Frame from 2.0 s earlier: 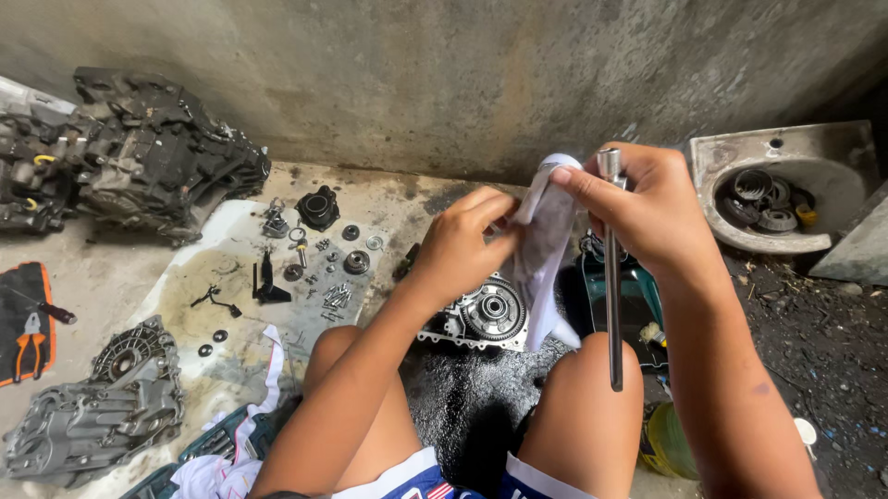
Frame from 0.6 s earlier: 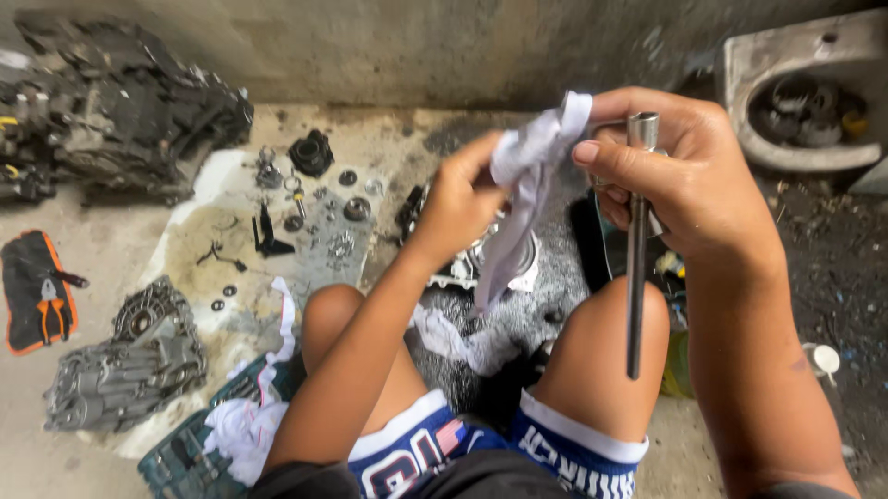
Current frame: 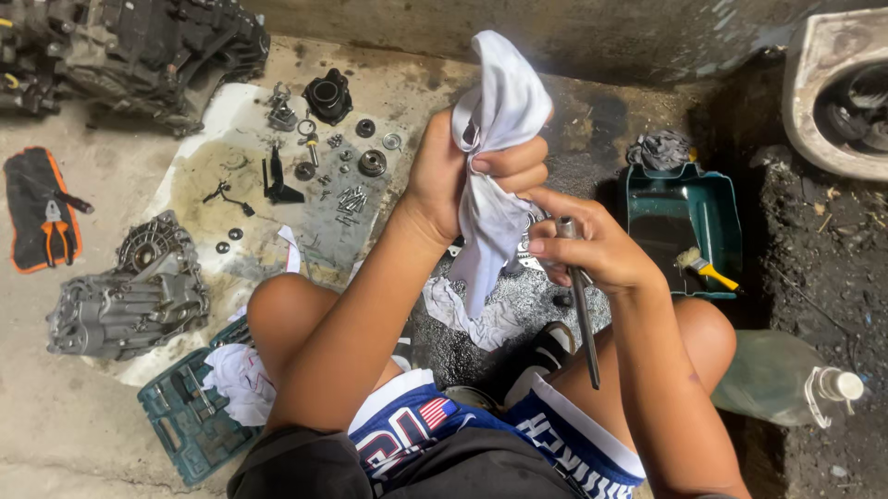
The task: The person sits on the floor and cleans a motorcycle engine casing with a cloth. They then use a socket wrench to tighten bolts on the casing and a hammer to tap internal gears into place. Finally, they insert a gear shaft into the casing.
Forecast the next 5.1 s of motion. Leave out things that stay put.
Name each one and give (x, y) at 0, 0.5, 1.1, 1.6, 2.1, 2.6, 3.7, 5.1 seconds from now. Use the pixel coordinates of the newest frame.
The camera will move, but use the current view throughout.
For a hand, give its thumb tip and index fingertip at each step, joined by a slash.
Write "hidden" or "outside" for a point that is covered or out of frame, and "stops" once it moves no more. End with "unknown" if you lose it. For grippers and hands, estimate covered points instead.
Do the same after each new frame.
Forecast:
white cleaning cloth: (497, 152) (519, 235) (524, 251) (523, 255) (615, 254) (636, 276) (524, 192) (501, 243)
long steel socket wrench: (580, 302) (552, 294) (619, 312) (567, 330) (638, 337) hidden (606, 260) (576, 326)
stained white rag: (472, 316) (472, 316) (472, 316) (472, 316) (439, 297) (436, 298) hidden hidden
left hand: (493, 102)/(492, 135) (517, 267)/(522, 229) (503, 226)/(521, 231) (520, 223)/(525, 240) (449, 294)/(441, 283) (444, 290)/(436, 295) (537, 181)/(536, 144) (477, 239)/(513, 225)
right hand: (533, 252)/(516, 202) (527, 223)/(534, 228) (581, 236)/(594, 222) (521, 272)/(522, 270) (634, 275)/(634, 274) (636, 284)/(635, 274) (546, 185)/(566, 149) (546, 249)/(557, 238)

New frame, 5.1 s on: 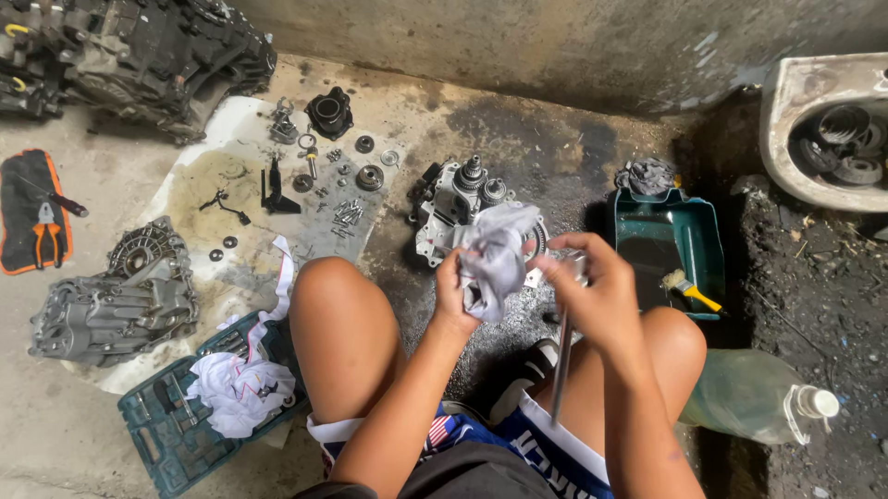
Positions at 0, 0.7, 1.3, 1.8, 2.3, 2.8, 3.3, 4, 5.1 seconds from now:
white cleaning cloth: (495, 256) (502, 312) (492, 295) (478, 270) (460, 265) (473, 287) (476, 273) (463, 293) (254, 382)
long steel socket wrench: (566, 337) (527, 353) (506, 342) (494, 271) (492, 282) (500, 321) (493, 293) (528, 284) (584, 298)
left hand: (471, 252)/(507, 239) (481, 252)/(501, 235) (493, 252)/(506, 245) (469, 226)/(481, 235) (439, 218)/(467, 216) (481, 242)/(479, 249) (462, 231)/(475, 237) (448, 278)/(484, 258) (248, 342)/(187, 370)
right hand: (538, 261)/(549, 252) (494, 233)/(490, 243) (506, 244)/(520, 238) (495, 296)/(501, 297) (497, 306)/(501, 329) (498, 313)/(493, 333) (494, 293)/(484, 312) (513, 291)/(511, 282) (570, 301)/(560, 304)

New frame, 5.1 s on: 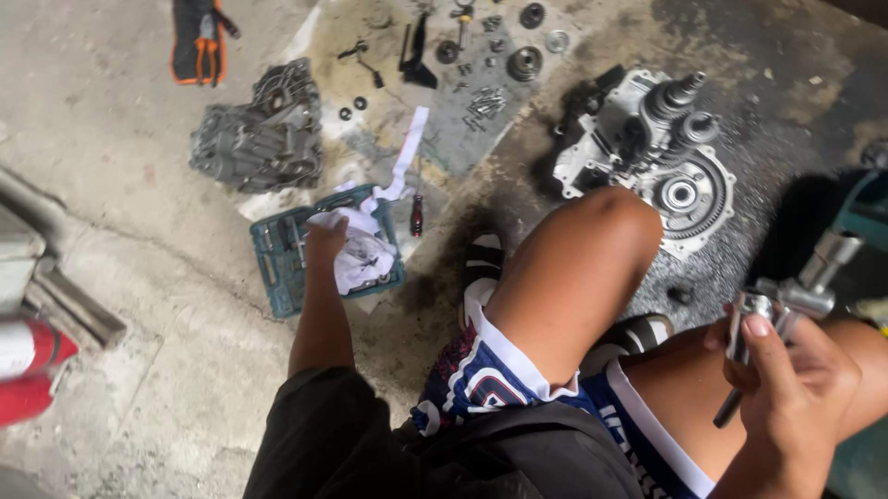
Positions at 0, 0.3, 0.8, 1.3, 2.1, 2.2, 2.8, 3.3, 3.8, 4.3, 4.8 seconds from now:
long steel socket wrench: (780, 326) (723, 319) (768, 321) (752, 398) (705, 326) (697, 320) outside (827, 233) (765, 215) (783, 182) (687, 241)
chrome socket extension: (749, 312) (697, 298) (648, 313) (682, 373) (675, 320) (670, 315) hidden hidden hidden hidden hidden
left hand: (358, 212)/(304, 220) (503, 223)/(519, 217) (639, 278)/(646, 320) (693, 335)/(681, 359) (702, 280)/(678, 311) (693, 269)/(672, 305) outside/(866, 257) (765, 97)/(735, 89) (754, 99)/(714, 116) (743, 110)/(705, 119) (741, 109)/(709, 114)
right hand: (756, 321)/(736, 317) (708, 312)/(694, 301) (758, 357)/(735, 325) (755, 436)/(703, 396) (715, 356)/(671, 371) (702, 348)/(664, 373) outside/(884, 314) (792, 190)/(786, 202) (705, 204)/(717, 196) (718, 208)/(702, 195) (699, 186)/(711, 200)

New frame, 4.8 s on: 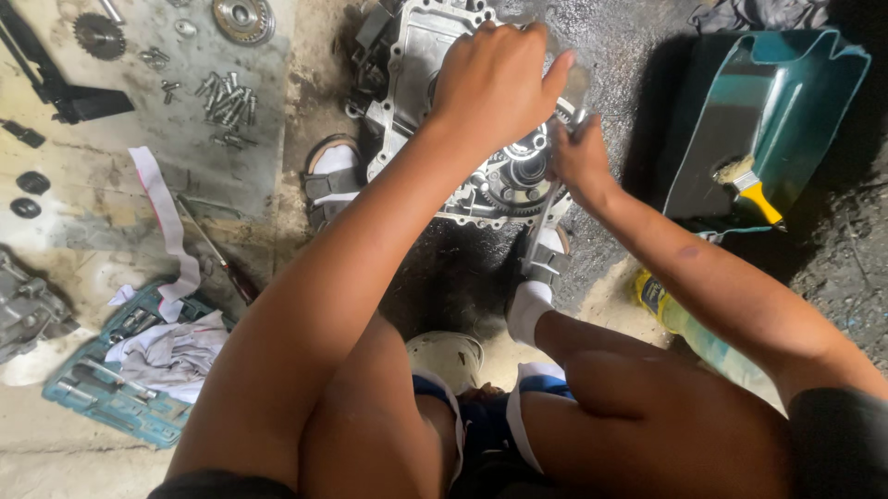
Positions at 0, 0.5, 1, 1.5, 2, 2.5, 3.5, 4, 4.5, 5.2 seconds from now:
long steel socket wrench: (554, 191) (646, 117) (608, 73) (572, 123) (640, 117) (627, 74) (637, 89) (612, 149) (645, 134) (632, 93)
left hand: (571, 54)/(532, 57) (566, 57)/(535, 60) (566, 56)/(534, 64) (562, 53)/(532, 60) (564, 55)/(535, 65) (562, 52)/(535, 53) (567, 53)/(540, 64) (552, 62)/(524, 65) stops
right hand: (549, 119)/(566, 126) (582, 143)/(570, 123) (577, 147)/(567, 135) (551, 130)/(570, 118) (579, 152)/(572, 126) (577, 144)/(562, 126) (584, 138)/(565, 123) (547, 144)/(555, 112) (565, 148)/(565, 123) (561, 147)/(565, 140)

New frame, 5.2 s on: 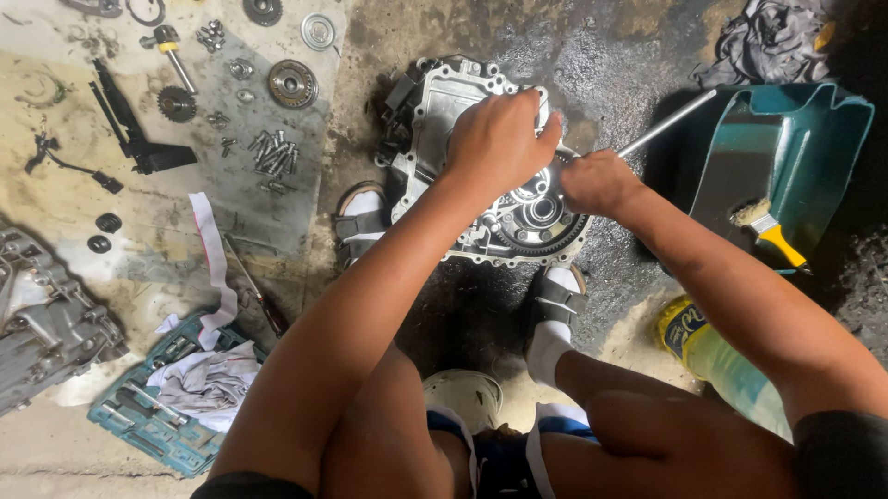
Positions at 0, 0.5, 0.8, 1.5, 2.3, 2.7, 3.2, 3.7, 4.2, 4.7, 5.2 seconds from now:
long steel socket wrench: (638, 143) (638, 150) (639, 150) (667, 170) (607, 128) (620, 162) (666, 221) outside (717, 469) (676, 447) outside
left hand: (557, 117)/(534, 118) (542, 117)/(525, 122) (539, 117)/(523, 121) (538, 110)/(520, 115) (542, 113)/(524, 122) (549, 114)/(529, 121) (541, 113)/(517, 123) outside/(794, 463) (604, 464)/(596, 417) (593, 478)/(584, 432) outside/(639, 498)
right hand: (573, 192)/(577, 186) (570, 189)/(576, 181) (571, 188)/(577, 189) (590, 185)/(610, 159) (557, 188)/(553, 180) (558, 191)/(557, 175) (627, 154)/(617, 156) unknown

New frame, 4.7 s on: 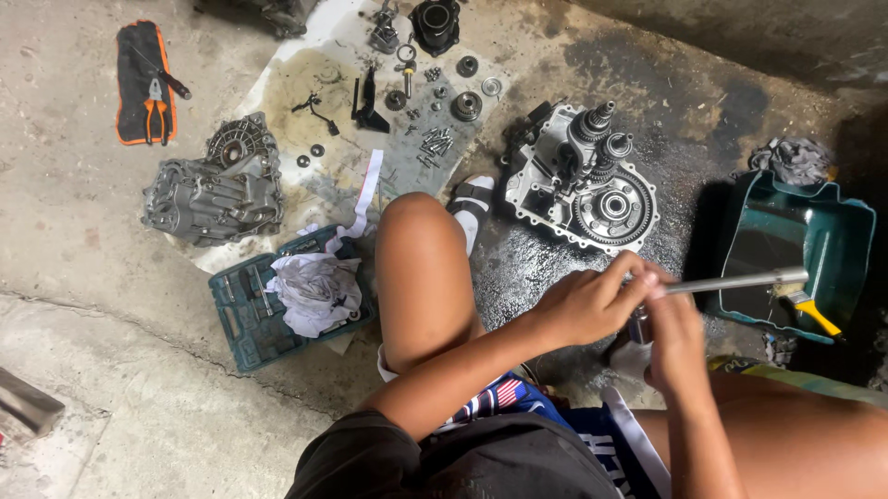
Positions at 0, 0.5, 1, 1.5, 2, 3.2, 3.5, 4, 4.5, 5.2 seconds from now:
long steel socket wrench: (710, 284) (744, 297) (731, 288) (716, 305) (589, 314) (677, 205) hidden hidden hidden hidden
left hand: (646, 281)/(639, 280) (657, 328)/(681, 288) (658, 323)/(650, 301) (647, 288)/(627, 301) (591, 303)/(583, 301) (626, 138)/(627, 137) (641, 133)/(638, 131) (638, 138)/(636, 133) (651, 132)/(647, 121) (639, 143)/(637, 134)
right hand: (669, 287)/(647, 273) (809, 279)/(754, 303) (778, 264)/(740, 296) (834, 315)/(801, 321) (584, 328)/(580, 313) (611, 232)/(602, 226) (594, 235)/(593, 219) (583, 231)/(597, 210) (598, 234)/(603, 209) (571, 224)/(583, 205)

